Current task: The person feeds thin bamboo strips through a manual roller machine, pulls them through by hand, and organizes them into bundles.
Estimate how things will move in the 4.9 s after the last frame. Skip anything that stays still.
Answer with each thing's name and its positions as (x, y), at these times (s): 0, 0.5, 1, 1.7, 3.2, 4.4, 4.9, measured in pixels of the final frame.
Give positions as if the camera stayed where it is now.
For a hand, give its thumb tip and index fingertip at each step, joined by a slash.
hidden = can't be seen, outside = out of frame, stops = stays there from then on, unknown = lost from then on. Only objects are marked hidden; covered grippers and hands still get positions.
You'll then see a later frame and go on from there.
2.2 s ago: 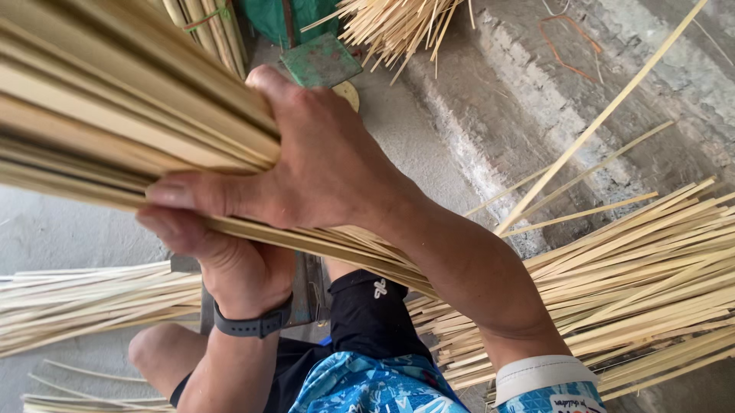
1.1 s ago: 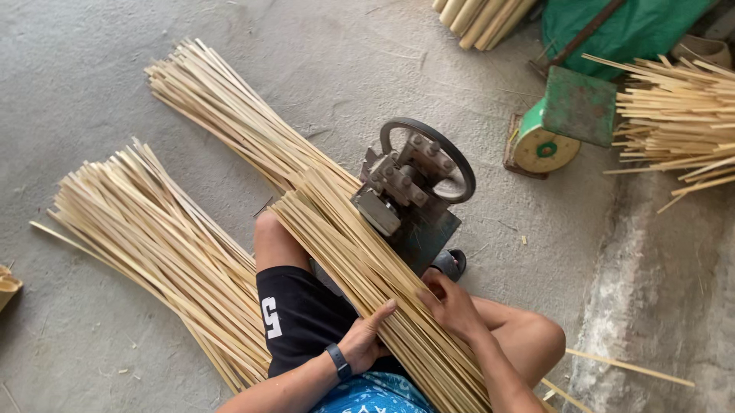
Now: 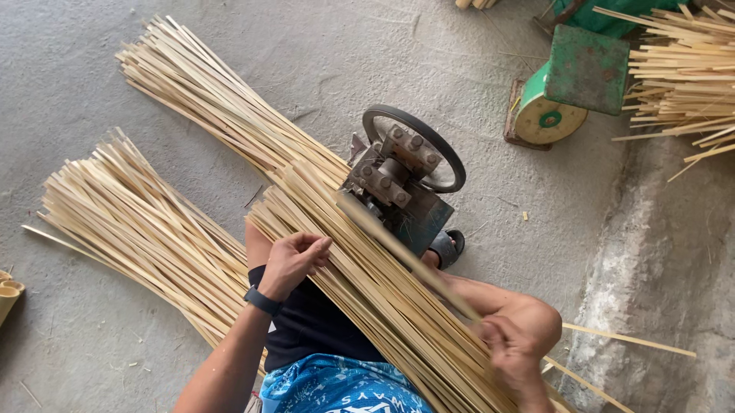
small bunch of thin bamboo strips: hidden hidden hidden hidden (272, 89) (299, 98) (252, 88)
thin bamboo strip: (465, 310) (498, 282) (367, 179) (243, 79) hidden hidden hidden
thin bamboo strip: hidden hidden hidden hidden (434, 233) (286, 98) hidden
left hand: (325, 240)/(326, 245) (307, 163)/(307, 164) (315, 125)/(314, 117) (304, 118)/(307, 111) (292, 101)/(303, 106) (320, 116)/(324, 127) (269, 106)/(286, 112)
right hand: (485, 328)/(479, 325) (518, 298)/(522, 290) (449, 302)/(456, 291) (559, 347)/(563, 347) (554, 339)/(563, 341) (458, 317)/(461, 315) (560, 354)/(567, 355)

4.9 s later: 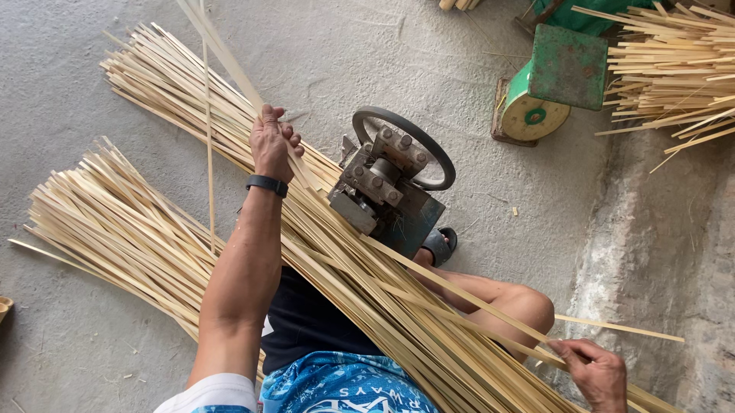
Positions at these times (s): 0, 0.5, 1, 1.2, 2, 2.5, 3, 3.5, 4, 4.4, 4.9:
small bunch of thin bamboo strips: (247, 89) (263, 101) (289, 95) (288, 94) (241, 94) (281, 100) (287, 100) (254, 92) (249, 99) (273, 99) (293, 103)
thin bamboo strip: (523, 327) (506, 285) (353, 169) (313, 135) hidden hidden hidden hidden hidden hidden hidden
thin bamboo strip: hidden hidden (504, 337) (510, 323) (516, 295) (464, 254) (303, 133) (212, 65) hidden hidden hidden
thin bamboo strip: hidden hidden hidden hidden hidden hidden hidden (500, 334) (546, 345) (520, 301) (348, 164)
left hand: (265, 107)/(281, 113) (292, 116)/(291, 123) (307, 116)/(315, 123) (306, 114)/(311, 122) (259, 103)/(270, 113) (307, 122)/(309, 131) (304, 116)/(309, 126) (266, 98)/(279, 106) (274, 114)/(277, 125) (307, 124)/(304, 125) (312, 120)/(317, 127)
right hand: (556, 346)/(563, 347) (534, 308)/(538, 302) (442, 311)/(447, 305) (503, 326)/(505, 320) (510, 300)/(521, 293) (436, 287)/(438, 276) (424, 313)/(429, 303) (494, 335)/(490, 329) (562, 352)/(565, 355) (528, 312)/(532, 306) (432, 302)/(433, 295)

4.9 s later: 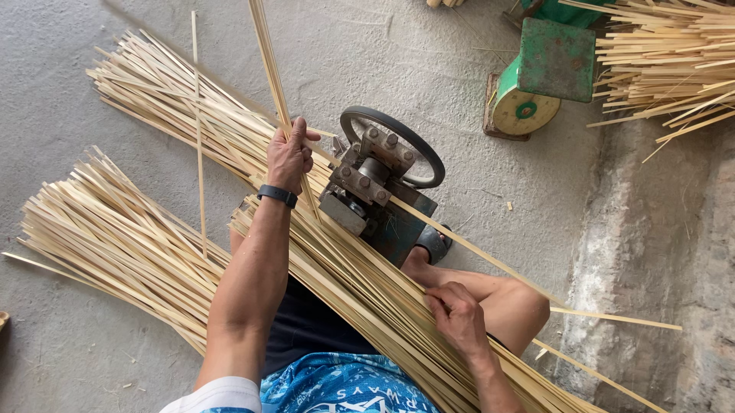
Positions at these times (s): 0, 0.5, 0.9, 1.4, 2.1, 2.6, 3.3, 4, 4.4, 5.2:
small bunch of thin bamboo strips: (280, 103) (278, 100) (254, 97) (255, 104) (275, 103) (241, 97) (253, 102) (270, 103) (234, 98) (272, 102)
thin bamboo strip: (339, 163) (243, 90) (212, 66) hidden hidden hidden hidden hidden hidden hidden
thin bamboo strip: hidden hidden (514, 327) (514, 293) (323, 148) (193, 63) hidden hidden hidden hidden
thin bamboo strip: hidden hidden hidden hidden hidden (536, 330) (476, 259) (275, 111) hidden hidden
thin bamboo strip: hidden hidden hidden hidden hidden hidden hidden (518, 326) (505, 282) (309, 138)
left hand: (300, 120)/(306, 127) (295, 114)/(300, 122) (265, 106)/(276, 113) (285, 121)/(287, 125) (297, 117)/(300, 124) (252, 98)/(262, 109) (287, 122)/(281, 125) (292, 112)/(292, 120) (241, 102)/(256, 109) (298, 116)/(297, 118)
right hand: (427, 297)/(428, 290) (450, 313)/(454, 310) (509, 333)/(510, 328) (505, 300)/(519, 291) (440, 297)/(441, 296) (552, 342)/(562, 349) (470, 290)/(482, 274) (489, 309)/(489, 305) (471, 262)/(474, 259) (459, 301)/(457, 296)

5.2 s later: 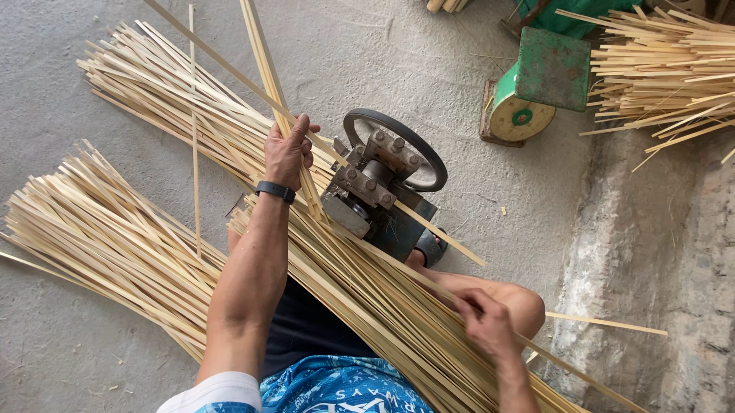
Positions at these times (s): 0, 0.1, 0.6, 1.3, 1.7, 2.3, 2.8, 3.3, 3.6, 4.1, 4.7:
small bunch of thin bamboo strips: (277, 101) (279, 101) (246, 94) (272, 100) (275, 101) (240, 92) (244, 96) (272, 99) (271, 100) (253, 91) (253, 95)
thin bamboo strip: (312, 138) (295, 119) hidden hidden hidden hidden hidden hidden hidden hidden hidden
thin bamboo strip: (482, 314) (506, 320) (544, 311) (386, 199) (290, 119) hidden hidden hidden hidden hidden hidden
thin bamboo strip: hidden hidden hidden hidden hidden (535, 335) (538, 314) (368, 189) (305, 136) (204, 58) hidden
thin bamboo strip: hidden hidden hidden hidden hidden hidden hidden hidden hidden (546, 322) (399, 212)
left hand: (303, 116)/(301, 118) (304, 115)/(302, 117) (261, 101)/(265, 108) (304, 122)/(296, 121) (303, 119)/(297, 118) (262, 102)/(263, 114) (280, 120)/(273, 119) (303, 124)/(295, 118) (303, 122)/(296, 116) (273, 104)/(275, 112) (296, 123)/(280, 121)
right hand: (457, 305)/(455, 299) (480, 311)/(480, 299) (549, 324)/(556, 316) (430, 297)/(433, 291) (436, 308)/(438, 300) (558, 347)/(562, 344) (566, 337)/(573, 339) (433, 295)/(434, 289) (449, 307)/(450, 305) (569, 341)/(572, 351) (443, 294)/(444, 285)

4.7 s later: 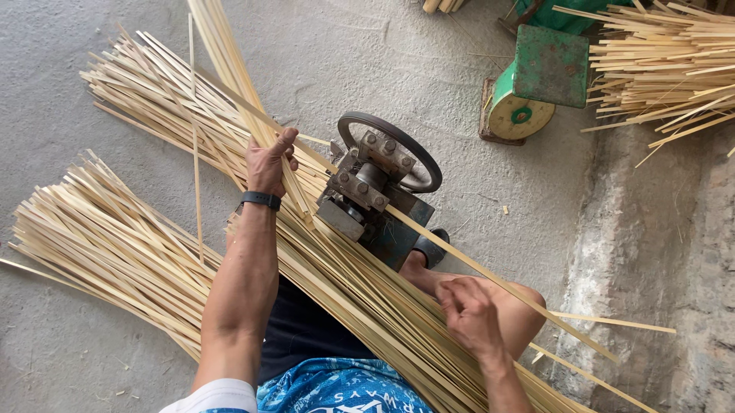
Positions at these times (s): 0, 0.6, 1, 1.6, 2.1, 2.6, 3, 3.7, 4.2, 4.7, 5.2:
small bunch of thin bamboo strips: (248, 103) (262, 102) (235, 98) (249, 101) (261, 106) (252, 105) (222, 108) (267, 108) (256, 107) (93, 175) (178, 332)
thin bamboo strip: (396, 213) (235, 90) hidden hidden hidden hidden hidden hidden hidden hidden hidden
thin bamboo strip: hidden hidden (537, 336) (498, 281) (313, 156) (228, 92) hidden hidden hidden hidden hidden
thin bamboo strip: hidden hidden hidden hidden hidden (500, 332) (533, 311) (353, 184) (241, 95) hidden hidden
left hand: (291, 129)/(276, 127) (291, 123)/(285, 120) (259, 112)/(259, 121) (290, 135)/(279, 131) (300, 134)/(287, 124) (285, 122)/(281, 121) (263, 117)/(256, 122) (309, 139)/(294, 129) (299, 129)/(287, 122) (158, 200)/(158, 210) (222, 410)/(211, 410)
right hand: (443, 293)/(443, 285) (472, 322)/(470, 320) (561, 349)/(568, 350) (490, 296)/(499, 278) (427, 303)/(426, 297) (513, 342)/(515, 335) (551, 328)/(560, 327) (476, 293)/(482, 286) (439, 318)/(440, 313) stops

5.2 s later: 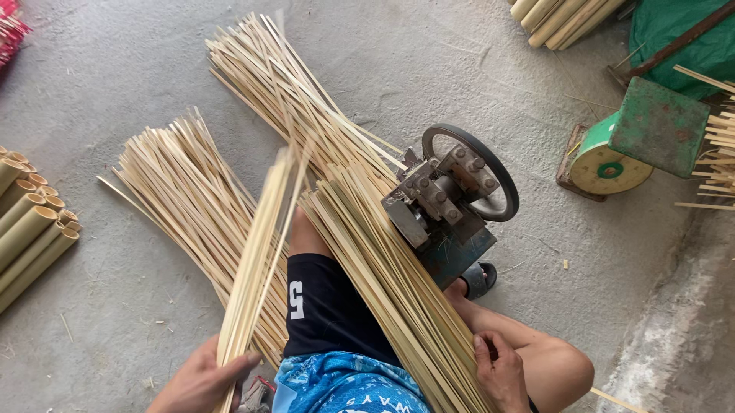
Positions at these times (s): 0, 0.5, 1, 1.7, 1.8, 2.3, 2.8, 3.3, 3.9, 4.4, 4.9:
small bunch of thin bamboo strips: (253, 270) (165, 276) (182, 243) (209, 208) stops
thin bamboo strip: hidden hidden hidden hidden hidden (546, 367) (577, 359) (548, 314) (396, 139) (334, 76) (327, 94)
thin bamboo strip: hidden hidden hidden hidden hidden hidden hidden hidden hidden (497, 353) (581, 368)
left hand: (258, 355)/(246, 353) (120, 395)/(117, 398) (245, 297)/(237, 304) (276, 242)/(246, 242) (278, 217)/(256, 214) (348, 145)/(337, 133) (379, 141)/(381, 140) (398, 130)/(398, 127) (389, 122)/(395, 119) (370, 111)/(373, 104) (340, 115)/(348, 111)
right hand: (477, 338)/(479, 337) (492, 329)/(490, 327) (484, 326)/(486, 321) (481, 342)/(484, 337) (480, 343)/(484, 339) (596, 404)/(599, 405) (622, 398)/(628, 410) (549, 342)/(562, 331) (475, 329)/(480, 327) (482, 348)/(494, 348) (624, 412)/outside

